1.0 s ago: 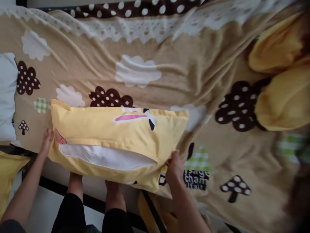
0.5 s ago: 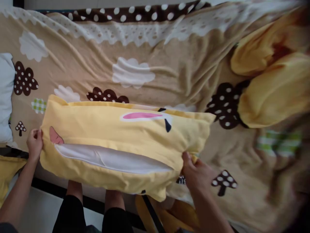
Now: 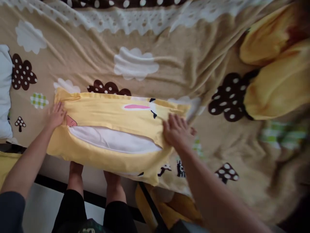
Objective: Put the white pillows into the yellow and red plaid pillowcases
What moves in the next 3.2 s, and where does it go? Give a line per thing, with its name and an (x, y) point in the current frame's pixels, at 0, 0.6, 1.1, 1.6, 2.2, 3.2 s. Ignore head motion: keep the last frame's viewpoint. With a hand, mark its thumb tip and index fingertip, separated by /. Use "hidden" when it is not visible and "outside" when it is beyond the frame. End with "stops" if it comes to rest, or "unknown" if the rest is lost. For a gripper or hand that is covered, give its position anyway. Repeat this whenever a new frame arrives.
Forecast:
pillow in a yellow pillowcase: (115, 135) (117, 132) (122, 137) (121, 126) (112, 123) (117, 121)
left hand: (67, 109)/(64, 101) (82, 144)/(85, 136) (57, 103)/(55, 102) unknown
right hand: (161, 119)/(164, 114) (136, 164)/(134, 155) (206, 133)/(205, 125) (276, 201)/(252, 182) (124, 136)/(125, 125) (159, 105)/(163, 97)

